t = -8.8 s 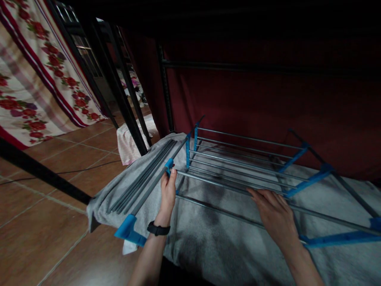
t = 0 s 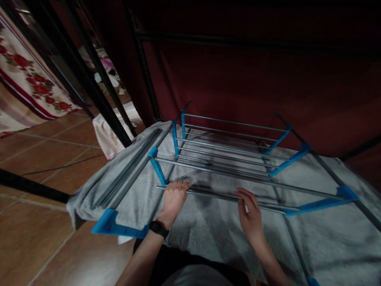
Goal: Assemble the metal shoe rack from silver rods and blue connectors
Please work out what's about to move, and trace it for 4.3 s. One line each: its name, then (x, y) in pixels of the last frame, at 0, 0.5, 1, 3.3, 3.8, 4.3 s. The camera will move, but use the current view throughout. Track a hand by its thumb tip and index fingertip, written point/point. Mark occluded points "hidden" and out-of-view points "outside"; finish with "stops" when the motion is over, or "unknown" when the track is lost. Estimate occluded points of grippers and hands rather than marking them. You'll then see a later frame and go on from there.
silver metal rod: (221, 198) (222, 201) (225, 200) (230, 196) stops
right hand: (241, 202)/(234, 195) (174, 188)/(166, 189) (165, 190)/(162, 190) (168, 185)/(163, 184) unknown

